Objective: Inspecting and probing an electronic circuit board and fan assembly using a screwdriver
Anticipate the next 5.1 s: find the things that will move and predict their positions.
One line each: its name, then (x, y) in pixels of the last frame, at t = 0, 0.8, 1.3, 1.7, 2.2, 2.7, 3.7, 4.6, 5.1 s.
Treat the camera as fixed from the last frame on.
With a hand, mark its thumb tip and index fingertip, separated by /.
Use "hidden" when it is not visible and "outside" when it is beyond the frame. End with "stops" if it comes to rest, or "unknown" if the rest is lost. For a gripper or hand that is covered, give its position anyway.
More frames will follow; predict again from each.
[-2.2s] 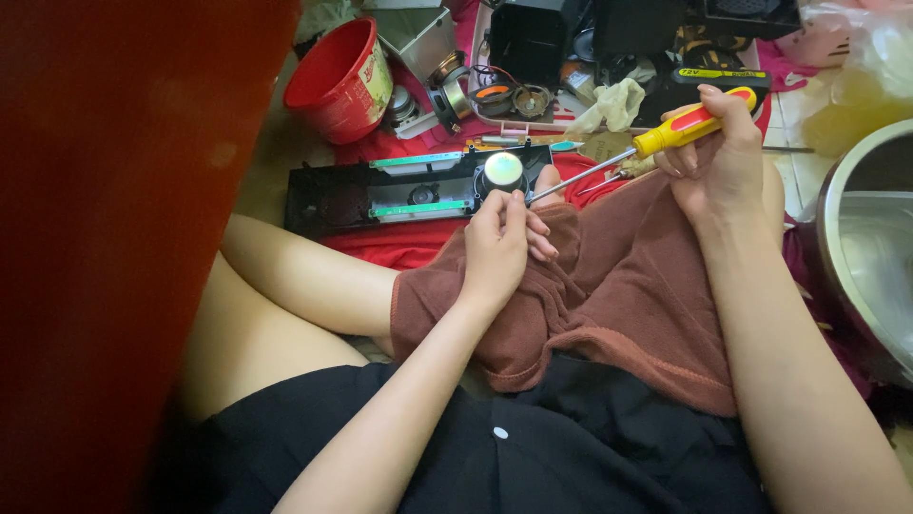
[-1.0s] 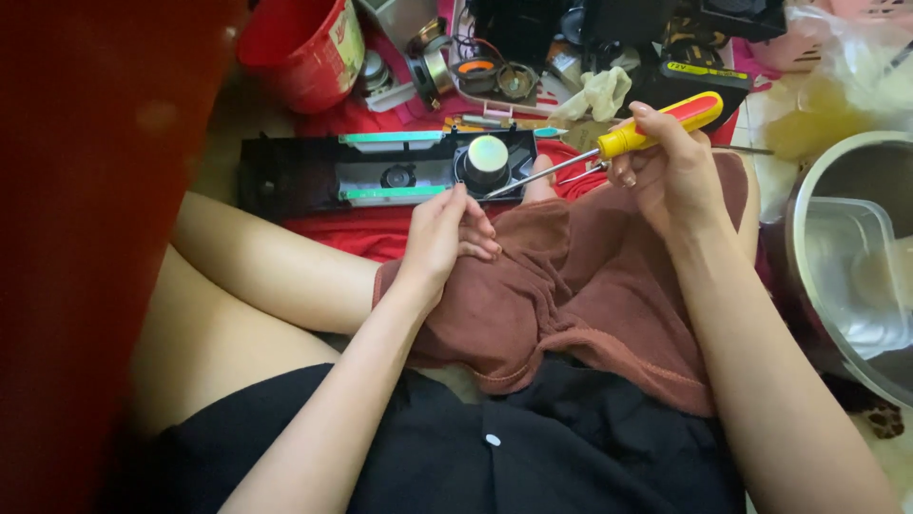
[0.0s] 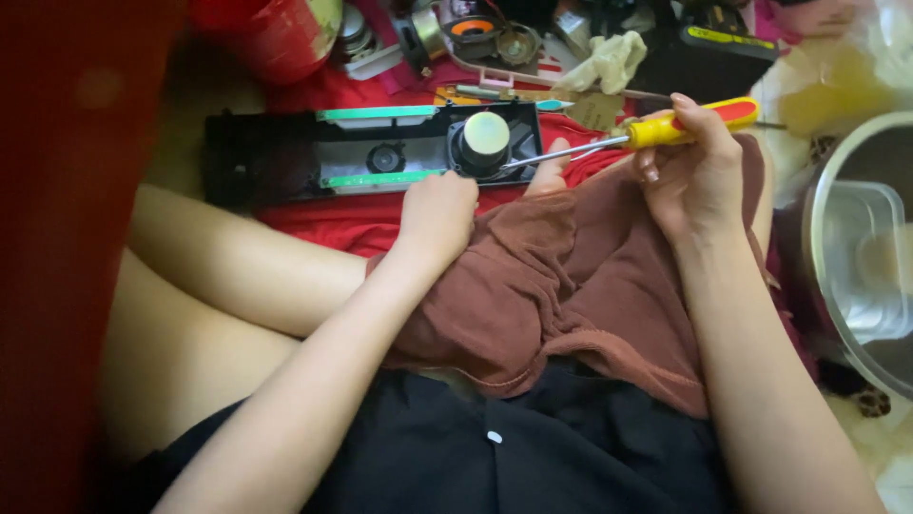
yellow and red screwdriver: (645, 134) (663, 124) (660, 130) (618, 150) (588, 176) (579, 176) (576, 177) (577, 194) (587, 191)
left hand: (462, 207)/(458, 205) (476, 190)/(470, 197) (452, 176)/(444, 165) (426, 166)/(450, 197) (427, 165)/(449, 182) (427, 163)/(451, 176) (427, 161)/(451, 175) (431, 164)/(458, 177) (429, 182)/(453, 170)
right hand: (689, 109)/(676, 103) (712, 96)/(697, 94) (711, 101)/(693, 98) (638, 138)/(650, 150) (592, 138)/(620, 174) (584, 139)/(609, 168) (581, 143)/(605, 174) (579, 168)/(606, 193) (596, 167)/(614, 184)

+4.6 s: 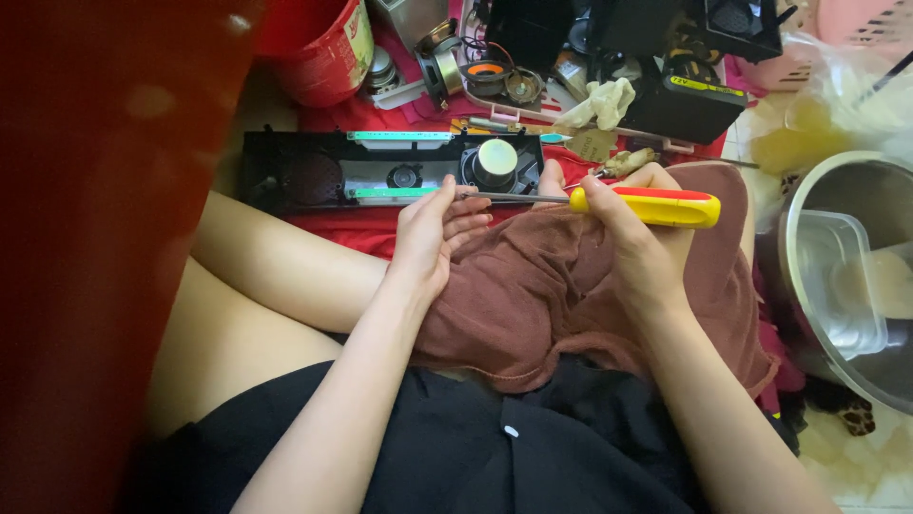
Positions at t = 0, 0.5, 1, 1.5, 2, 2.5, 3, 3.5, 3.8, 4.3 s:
yellow and red screwdriver: (585, 200) (592, 199) (593, 198) (594, 197) (595, 197) (615, 192) (625, 196) (619, 197) (606, 186) (590, 183)
left hand: (447, 175)/(469, 188) (443, 191)/(464, 182) (459, 181)/(456, 177) (464, 184)/(458, 177) (463, 184)/(458, 177) (476, 188)/(469, 175) (470, 180)/(481, 174) (478, 190)/(478, 176) (472, 189)/(474, 177) (468, 171)/(467, 187)
right hand: (588, 177)/(610, 200) (601, 178)/(616, 193) (605, 173)/(622, 192) (605, 172)/(623, 193) (604, 173)/(623, 193) (628, 162)/(646, 188) (636, 166)/(650, 182) (628, 170)/(641, 188) (613, 166)/(632, 179) (573, 171)/(598, 177)

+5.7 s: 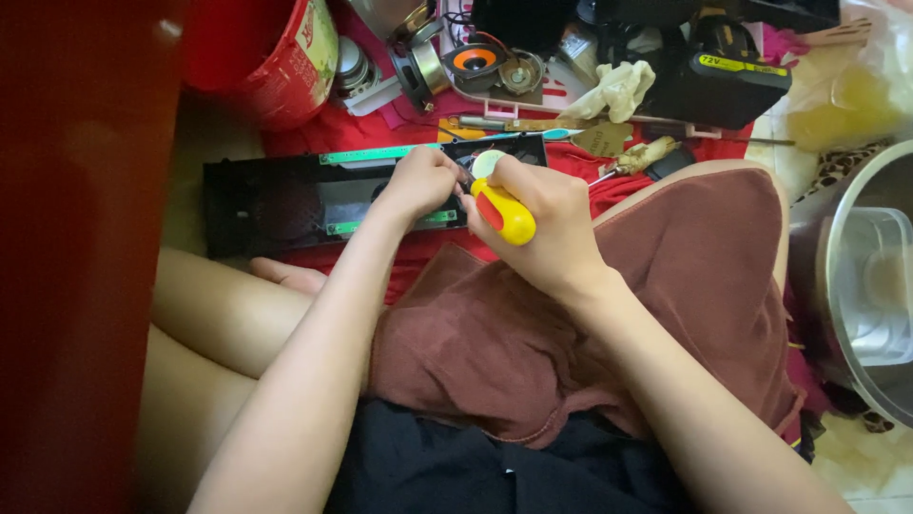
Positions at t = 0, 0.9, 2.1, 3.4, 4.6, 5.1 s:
yellow and red screwdriver: (491, 198) (488, 191) (486, 74) (484, 116) (470, 119) (474, 121)
left hand: (452, 175)/(466, 189) (424, 182)/(439, 178) (466, 170)/(458, 115) (487, 129)/(475, 123) (480, 131)/(471, 130) (480, 135)/(477, 138)
right hand: (470, 213)/(487, 184) (467, 205)/(482, 178) (463, 131)/(484, 55) (498, 91)/(491, 63) (471, 106)/(476, 73) (458, 98)/(497, 60)

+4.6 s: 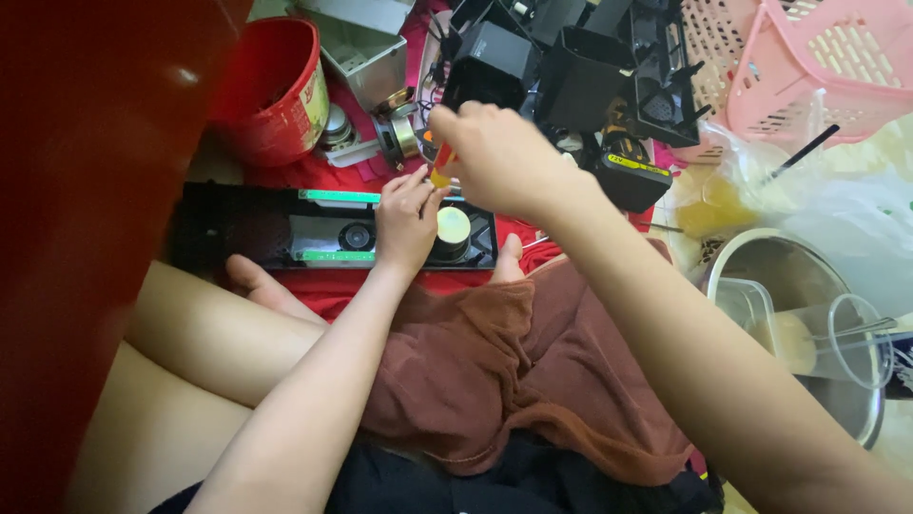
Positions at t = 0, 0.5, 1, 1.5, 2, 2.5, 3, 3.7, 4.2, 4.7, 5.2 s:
left hand: (446, 189)/(438, 189) (446, 192)/(443, 196) (442, 193)/(442, 197) (445, 188)/(439, 203) (447, 190)/(437, 208) (451, 195)/(446, 196) stops
right hand: (443, 164)/(448, 141) (433, 157)/(464, 134) (437, 147)/(464, 145) (444, 159)/(460, 140) (455, 169)/(447, 147) (464, 154)/(486, 148) (445, 148)/(464, 130) (457, 168)/(459, 137) (446, 150)/(479, 129) (440, 156)/(459, 130) (447, 144)/(481, 143)

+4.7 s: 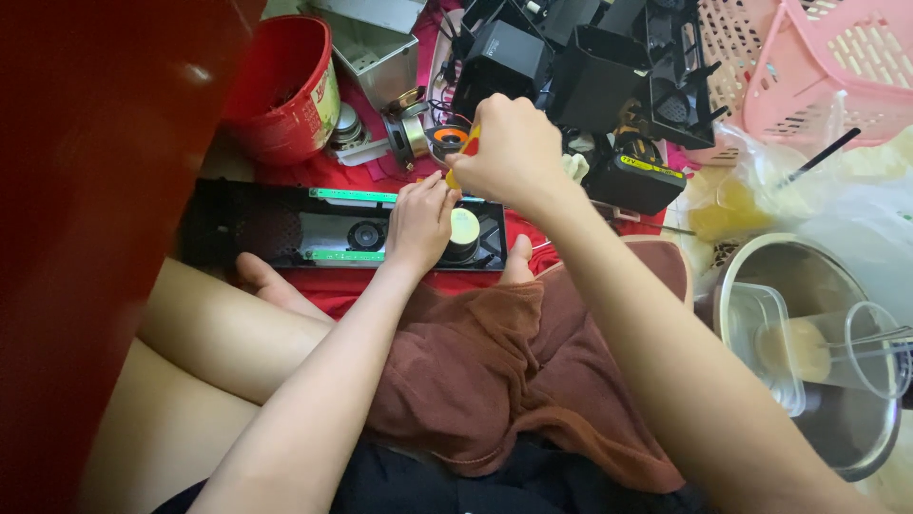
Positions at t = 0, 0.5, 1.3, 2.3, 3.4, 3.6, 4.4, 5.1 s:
yellow and red screwdriver: (454, 177) (459, 182) (570, 232) (559, 237) (590, 305) (594, 316) (585, 317) (578, 314)
left hand: (454, 192)/(454, 202) (459, 195)/(455, 199) (465, 216)/(455, 196) (423, 245)/(413, 283) (494, 275)/(488, 278) (536, 345)/(541, 337) (563, 342)/(555, 338) (552, 344)/(540, 349)
right hand: (456, 159)/(476, 134) (463, 147)/(497, 147) (628, 218)/(614, 226) (626, 218)/(590, 216) (611, 235)/(598, 247) (610, 241)/(593, 278) (597, 243)/(579, 277) (595, 238)/(568, 271)

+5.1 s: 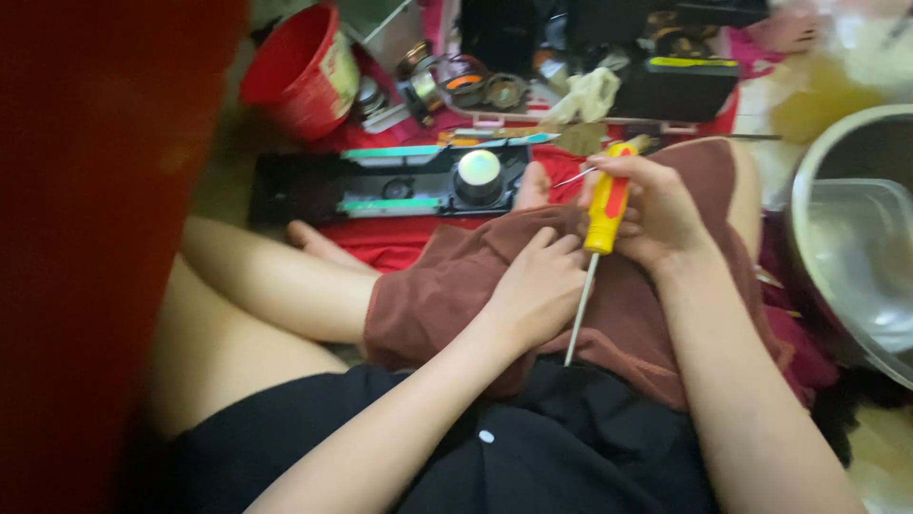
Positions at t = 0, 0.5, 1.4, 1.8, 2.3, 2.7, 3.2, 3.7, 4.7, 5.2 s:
yellow and red screwdriver: (598, 240) (594, 242) (628, 231) (630, 224) (621, 224) (621, 223) (654, 182) (657, 172) (605, 181) (596, 183)
left hand: (589, 279)/(577, 286) (592, 275)/(577, 283) (587, 276)/(585, 265) (585, 279)/(577, 278) (574, 277)/(578, 269) (579, 273)/(575, 275) (556, 238)/(562, 232) (502, 194)/(501, 198) (467, 183)/(485, 194) (469, 190)/(470, 182)
right hand: (606, 153)/(583, 195) (607, 155)/(582, 197) (672, 158)/(644, 174) (672, 148)/(651, 152) (656, 133)/(618, 173) (655, 133)/(617, 174) (708, 116)/(681, 137) (727, 112)/(670, 138) (632, 165)/(609, 154) (614, 168)/(592, 158)

